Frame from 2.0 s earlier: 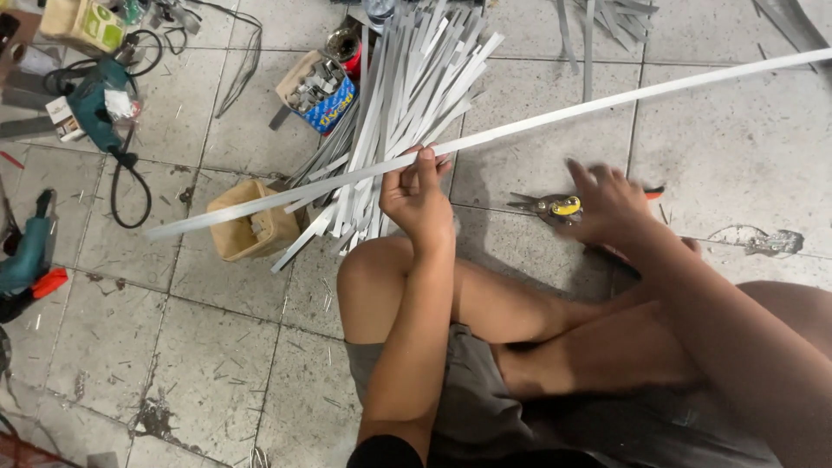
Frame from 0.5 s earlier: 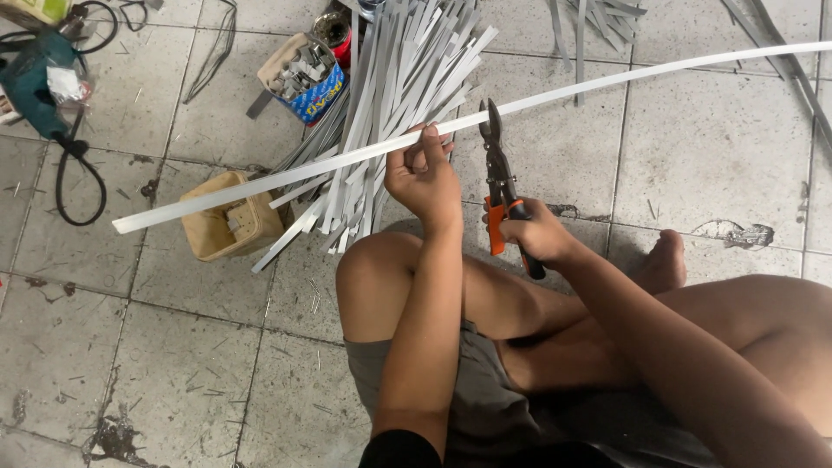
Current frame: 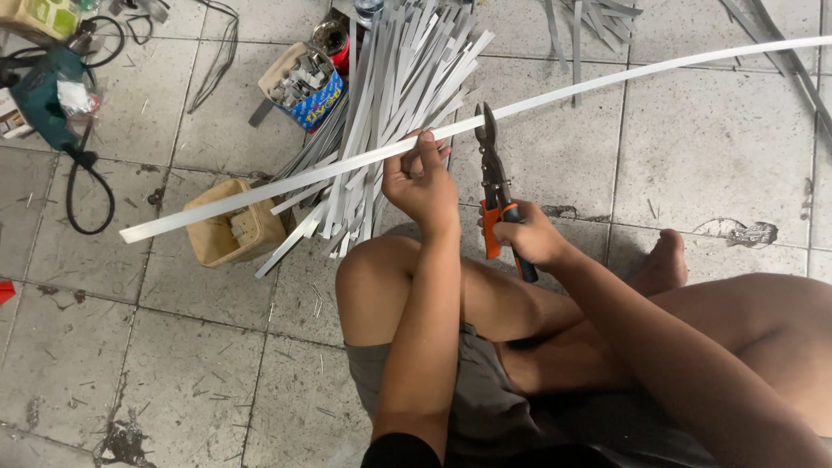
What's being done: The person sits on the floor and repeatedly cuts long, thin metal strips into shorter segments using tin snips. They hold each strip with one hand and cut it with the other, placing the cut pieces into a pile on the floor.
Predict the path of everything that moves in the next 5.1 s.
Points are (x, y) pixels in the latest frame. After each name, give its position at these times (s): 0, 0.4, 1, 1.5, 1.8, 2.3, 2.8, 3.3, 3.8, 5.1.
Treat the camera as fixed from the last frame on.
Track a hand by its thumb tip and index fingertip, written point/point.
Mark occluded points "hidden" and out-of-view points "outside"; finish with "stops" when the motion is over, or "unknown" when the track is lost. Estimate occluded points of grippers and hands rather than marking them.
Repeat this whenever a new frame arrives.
orange-handled tin snips: (497, 191) (502, 188) (558, 203) stops
long metal strip: (474, 122) (501, 107) (675, 61) (748, 74) (740, 55) (758, 187) (634, 168) (546, 171) (529, 178) (525, 189)
short metal strip: (302, 179) (306, 175) (350, 137) (367, 138) (380, 140) (411, 143) (368, 131) (355, 146) (371, 138) (422, 149)
left hand: (428, 139)/(421, 135) (422, 138)/(416, 134) (341, 199)/(343, 201) unknown
right hand: (492, 233)/(491, 231) (492, 231)/(499, 225) (575, 235)/(592, 176) (672, 82)/(675, 85) (725, 59)/(718, 66) (559, 151)/(551, 142) (565, 168)/(562, 162) (556, 179)/(548, 182) (556, 183)/(546, 188) (565, 208)/(563, 212)

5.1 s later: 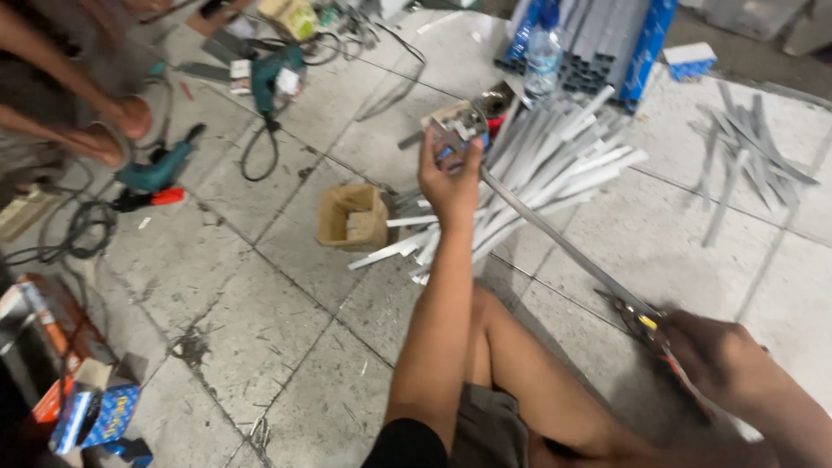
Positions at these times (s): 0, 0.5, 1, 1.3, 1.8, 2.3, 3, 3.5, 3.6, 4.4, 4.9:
long metal strip: (637, 306) (593, 280) (628, 289) (649, 311) (645, 313) (651, 313) (651, 296) (652, 296) (651, 296) (679, 307) (683, 308)
short metal strip: (546, 227) (534, 235) (561, 245) (574, 264) (557, 259) (566, 257) (568, 237) (564, 234) stops
left hand: (478, 145)/(431, 129) (468, 159)/(437, 151) (461, 166)/(440, 161) (454, 170)/(426, 167) (434, 176)/(412, 173) (464, 169)/(446, 169) (470, 167)/(449, 147) (468, 167)/(446, 148) (468, 168)/(443, 149) (468, 171)/(443, 155) (462, 171)/(438, 155)
right hand: (666, 341)/(662, 344) (703, 305)/(691, 284) unknown

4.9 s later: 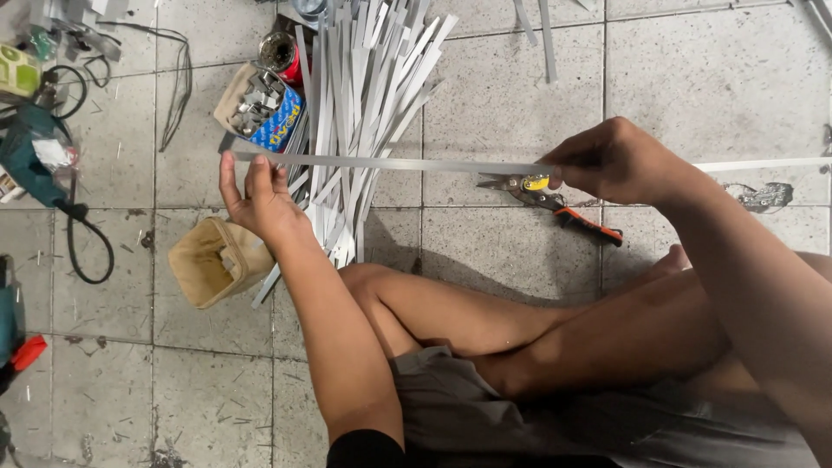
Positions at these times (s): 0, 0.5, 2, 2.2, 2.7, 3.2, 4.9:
orange-handled tin snips: (546, 198) (546, 198) (546, 198) (540, 196) (481, 214) (484, 198) (544, 235)
long metal strip: (533, 169) (531, 168) (511, 107) (510, 106) (512, 103) (507, 105) outside
short metal strip: (390, 164) (388, 163) (314, 187) (316, 185) (311, 182) (312, 182) (316, 153)
left hand: (260, 158)/(226, 155) (348, 159)/(335, 158) (413, 151)/(408, 150) (412, 149)/(409, 150) (410, 147)/(405, 146) (410, 147)/(406, 145) (344, 202)/(333, 200)
right hand: (554, 178)/(544, 168) (555, 171)/(540, 168) (598, 235)/(589, 158) (572, 246)/(564, 222) (475, 265)/(475, 256) (483, 247)/(485, 237) unknown

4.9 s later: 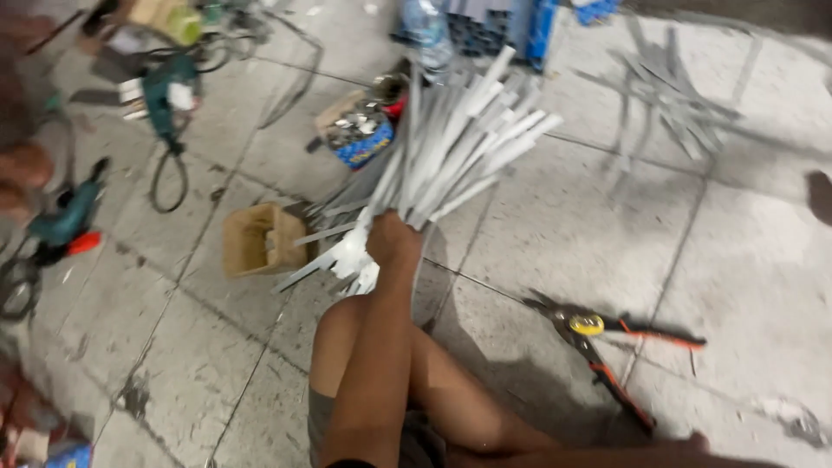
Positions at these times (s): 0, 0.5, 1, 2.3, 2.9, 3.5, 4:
long metal strip: (754, 137) (662, 170) (594, 195) (577, 260) (569, 248) (565, 248) (556, 252)
short metal strip: (403, 175) (401, 168) (360, 201) (413, 225) (402, 227) (397, 234) (415, 247)
short metal strip: (411, 143) (410, 141) hidden (384, 160) stops
left hand: (408, 227)/(399, 221) (399, 215)/(397, 213) (430, 219)/(427, 229) (500, 258)/(500, 267) (506, 265)/(511, 250) (507, 273)/(504, 260) (328, 232)/(274, 230)

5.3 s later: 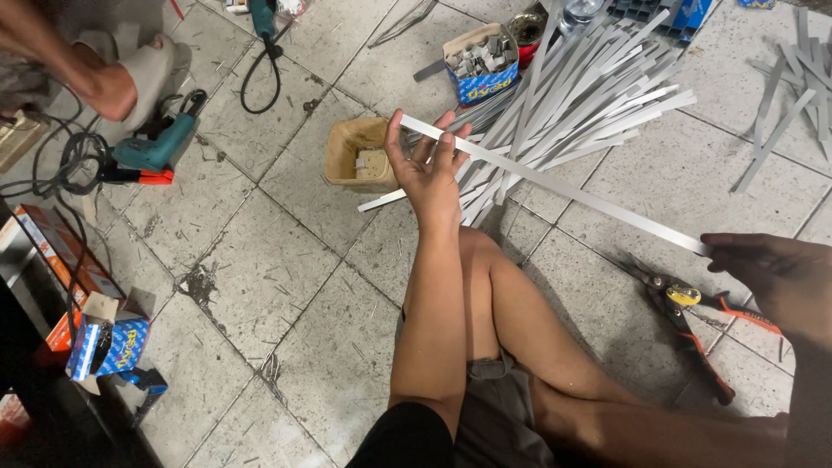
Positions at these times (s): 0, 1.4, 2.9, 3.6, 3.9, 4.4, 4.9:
orange-handled tin snips: (684, 307) (684, 307) (684, 307) (684, 307) (684, 307) (684, 307) (629, 294)
long metal strip: (643, 225) (719, 153) outside outside outside (695, 184) (729, 190)
short metal strip: (553, 185) (564, 186) (581, 185) (569, 174) (541, 173) (491, 150) (500, 154)
left hand: (447, 135)/(401, 111) (465, 135)/(422, 120) (473, 135)/(426, 121) (666, 221)/(659, 224) (646, 211)/(638, 215) (607, 185)/(602, 183) (592, 182)/(587, 182)
right hand: (718, 252)/(710, 237) (736, 263)/(724, 255) (757, 262)/(744, 253) (760, 256)/(738, 240) (736, 250)/(740, 227) (689, 363)/(736, 308) (598, 321)/(592, 327)

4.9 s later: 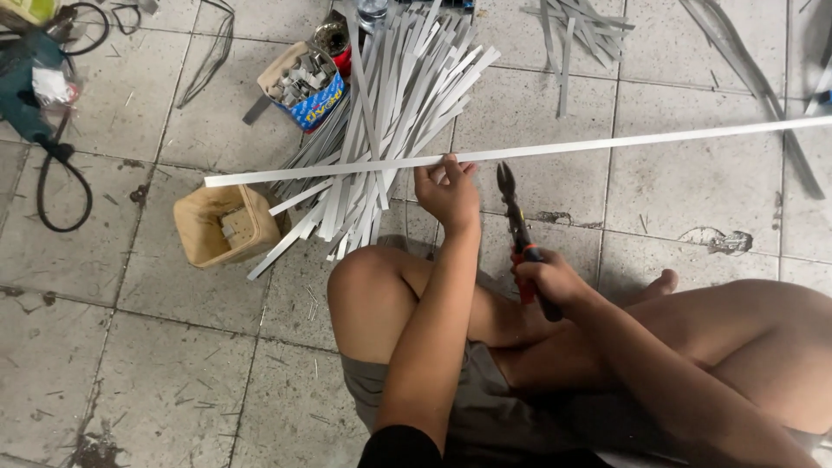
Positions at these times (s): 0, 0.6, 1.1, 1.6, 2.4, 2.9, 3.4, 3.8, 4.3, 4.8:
orange-handled tin snips: (521, 237) (518, 221) (514, 219) (522, 222) (527, 249) stops
long metal strip: (520, 151) (579, 130) (617, 128) (581, 295) (581, 295) (581, 295) (581, 295) (581, 295) (621, 189) (636, 169)
short metal strip: (358, 166) (358, 170) (357, 173) (361, 176) (532, 156) (583, 184) (371, 158) (375, 178) (385, 170) (396, 118)
short metal strip: hidden hidden hidden (359, 179) (526, 165) (582, 195) (373, 159) (377, 178) (382, 178) (387, 131)
left hand: (447, 158)/(444, 159) (443, 160)/(438, 163) (447, 164)/(442, 163) (443, 172)/(437, 168) (480, 185)/(490, 184) (489, 176)/(498, 177) (451, 166)/(447, 168) (447, 177)/(446, 184) (443, 145)/(450, 160) (435, 107)/(428, 101)
right hand: (510, 271)/(508, 278) (514, 263)/(506, 261) (505, 256)/(501, 254) (500, 253)/(505, 273) (529, 207)/(535, 151) (661, 236)/(642, 223) (661, 114)/(645, 99) (613, 134)/(605, 127) (577, 184)/(578, 155) (570, 185)/(571, 175)

